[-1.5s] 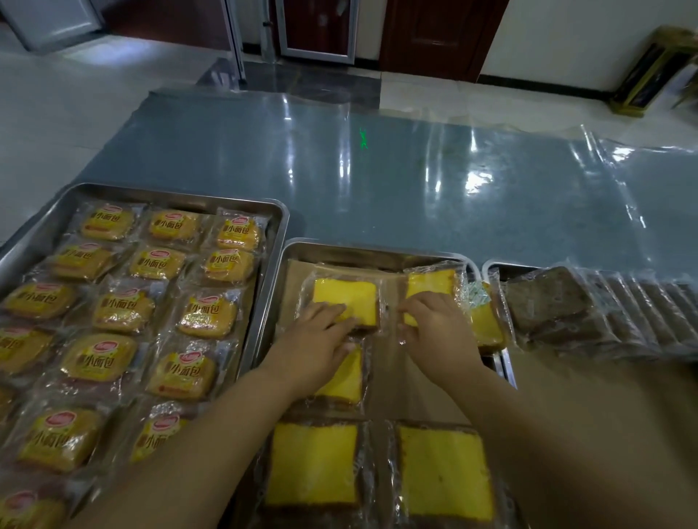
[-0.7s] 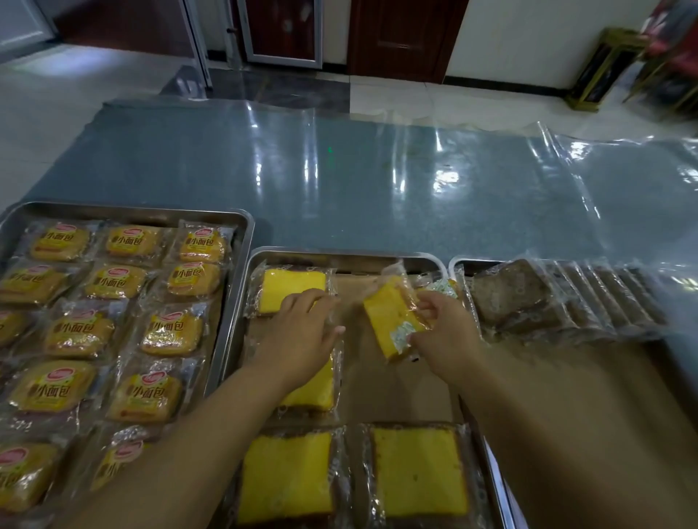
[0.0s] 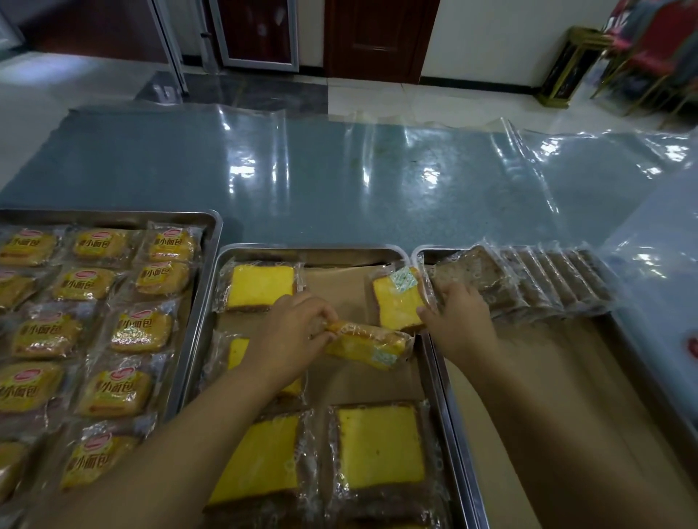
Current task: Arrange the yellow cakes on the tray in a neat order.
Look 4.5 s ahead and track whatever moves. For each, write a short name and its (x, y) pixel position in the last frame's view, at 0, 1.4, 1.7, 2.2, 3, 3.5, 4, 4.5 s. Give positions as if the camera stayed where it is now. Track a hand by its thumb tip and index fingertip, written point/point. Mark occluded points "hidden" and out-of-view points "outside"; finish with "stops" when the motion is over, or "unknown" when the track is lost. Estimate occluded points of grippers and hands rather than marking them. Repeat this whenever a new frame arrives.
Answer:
wrapped yellow cake: (399, 299) (363, 280) stops
wrapped yellow cake: (369, 344) (367, 366) (367, 366) (366, 361) (362, 348) stops
wrapped yellow cake: (260, 366) (260, 366) (260, 366) (262, 367) (262, 354) stops
wrapped yellow cake: (256, 458) (256, 458) (256, 458) (256, 458) (256, 458) (257, 453) (253, 443) (250, 443)
wrapped yellow cake: (381, 445) (381, 445) (381, 445) (381, 445) (381, 445) (378, 442) (376, 435) (365, 425)
left hand: (337, 333)/(337, 323) (288, 310)/(281, 290) (283, 313)/(277, 292) (276, 383)/(277, 368) (279, 402)/(277, 374) (273, 484)/(268, 455) (268, 489)/(263, 452) outside
right hand: (421, 307)/(439, 292) (345, 313)/(351, 285) (345, 313)/(354, 282) (343, 384)/(348, 365) (355, 397)/(353, 369) (369, 469)/(359, 437) (369, 484)/(361, 448) outside/(366, 512)

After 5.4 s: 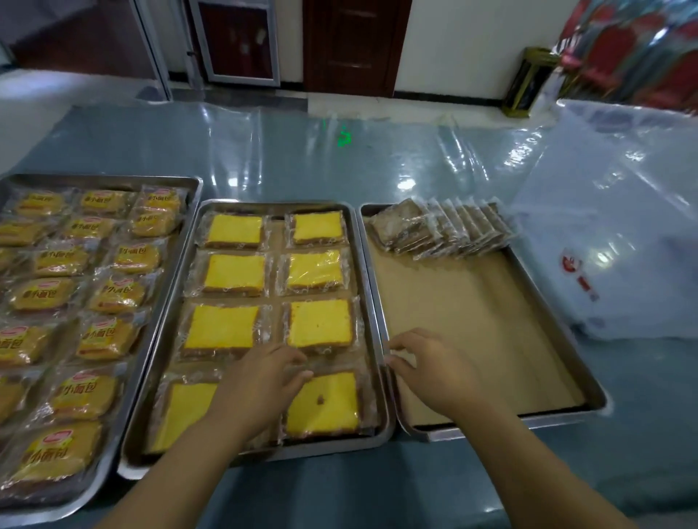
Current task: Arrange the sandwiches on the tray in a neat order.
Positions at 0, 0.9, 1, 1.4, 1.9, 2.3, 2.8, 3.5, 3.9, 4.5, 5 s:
wrapped brown sandwich: (397, 220) (397, 220) (399, 217) (397, 225) (411, 265) (426, 342) (423, 359) (417, 397) stops
wrapped brown sandwich: (412, 237) (412, 237) (417, 236) (416, 246) (462, 273) (496, 343) (499, 361) (511, 389) stops
wrapped brown sandwich: hidden (426, 225) (426, 225) (426, 225) (426, 225) (426, 225) (426, 225) (426, 225) (426, 225) (421, 239) (419, 243)
wrapped brown sandwich: hidden (438, 225) (438, 225) (438, 225) (438, 225) (438, 225) (438, 225) (438, 225) (438, 225) (438, 234) (445, 239)
left hand: (311, 368)/(309, 356) (400, 245)/(394, 232) (400, 242)/(394, 221) (395, 242)/(396, 221) (412, 279)/(414, 265) (438, 362)/(436, 349) (452, 372)/(445, 350) (457, 360)/(444, 346) (434, 275)/(428, 270) (420, 221)/(449, 208) (422, 243)/(431, 226)
right hand: (387, 353)/(385, 344) (440, 230)/(446, 228) (428, 229)/(437, 228) (431, 235)/(437, 232) (496, 255)/(493, 241) (534, 306)/(515, 305) (517, 369)/(503, 339) (521, 335)/(509, 317) (479, 253)/(478, 250) (458, 235)/(459, 230) (478, 238)/(476, 234)

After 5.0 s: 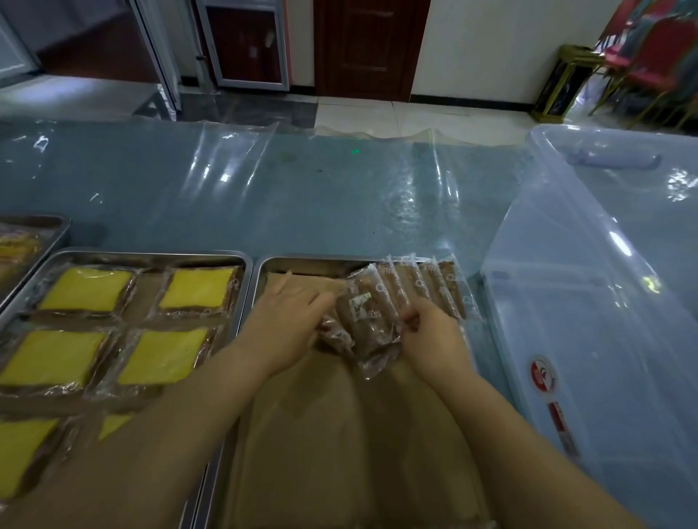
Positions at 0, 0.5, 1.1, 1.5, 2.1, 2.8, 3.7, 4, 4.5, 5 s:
wrapped brown sandwich: (325, 322) (304, 404) (303, 424) (299, 458) (300, 465) stops
wrapped brown sandwich: (369, 314) (402, 393) (416, 424) (427, 460) stops
wrapped brown sandwich: (390, 286) (390, 286) (390, 286) (390, 286) (390, 286) (372, 312) (310, 384) stops
wrapped brown sandwich: (411, 282) (411, 282) (411, 282) (411, 282) (411, 282) (401, 296) (344, 309) (311, 304) (301, 295) (303, 295)
wrapped brown sandwich: (432, 286) (432, 286) (432, 286) (432, 286) (432, 286) (432, 286) (432, 286) (432, 286) (409, 304) (410, 312)
left hand: (313, 332)/(327, 307) (311, 462)/(308, 413) (319, 471)/(320, 432) (313, 508)/(318, 480) (348, 356)/(349, 348) (364, 306)/(354, 275) (303, 376)/(294, 346) (320, 339)/(316, 312) (322, 324)/(313, 303) (354, 330)/(345, 312)
right hand: (404, 325)/(396, 322) (460, 412)/(443, 415) (422, 457)/(406, 429) (432, 499)/(417, 462) (417, 329)/(416, 318) (414, 311)/(419, 310) (382, 294)/(370, 292) (366, 301)/(338, 272) (409, 325)/(401, 310) (443, 327)/(439, 303)

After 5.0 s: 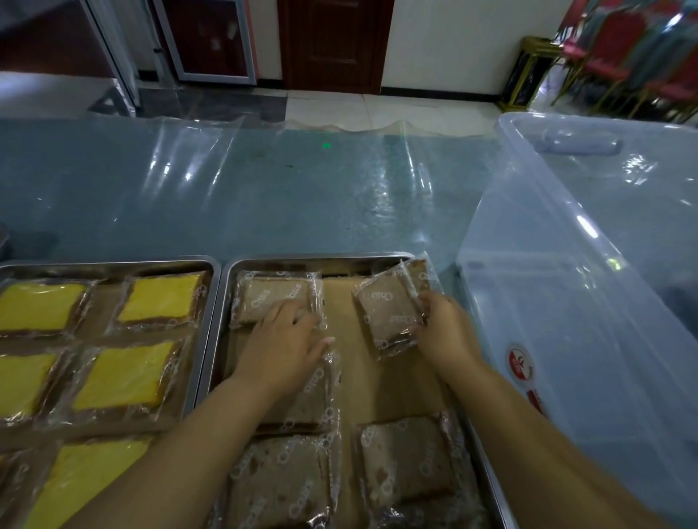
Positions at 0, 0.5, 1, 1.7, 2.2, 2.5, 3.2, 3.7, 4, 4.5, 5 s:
wrapped brown sandwich: (279, 482) (279, 482) (279, 482) (279, 482) (279, 482) (279, 482) (279, 482) (279, 482) (278, 474) (280, 463) (277, 486)
wrapped brown sandwich: (292, 393) (290, 388) (287, 393) (287, 393) (287, 393) (287, 393) (285, 372) stops
wrapped brown sandwich: (388, 309) (394, 362) (386, 372) (386, 372) (386, 372) (386, 372) (390, 364) (391, 369) stops
wrapped brown sandwich: (418, 281) (418, 281) (398, 291) (376, 304) (373, 293) stops
left hand: (331, 333)/(321, 314) (346, 355)/(351, 330) (310, 323)/(307, 302) (302, 330)/(304, 311) (309, 327)/(311, 306) (305, 347)/(306, 322) (311, 382)/(305, 347) (317, 419)/(312, 386) (310, 501)/(302, 463) (312, 493)/(304, 445) outside
right hand: (422, 322)/(416, 299) (433, 334)/(408, 315) (422, 292)/(428, 278) (357, 334)/(360, 302) (350, 324)/(357, 292) (364, 338)/(366, 307) (369, 372)/(367, 343) (387, 411)/(382, 377) (398, 486)/(396, 453) (397, 479)/(396, 438) outside

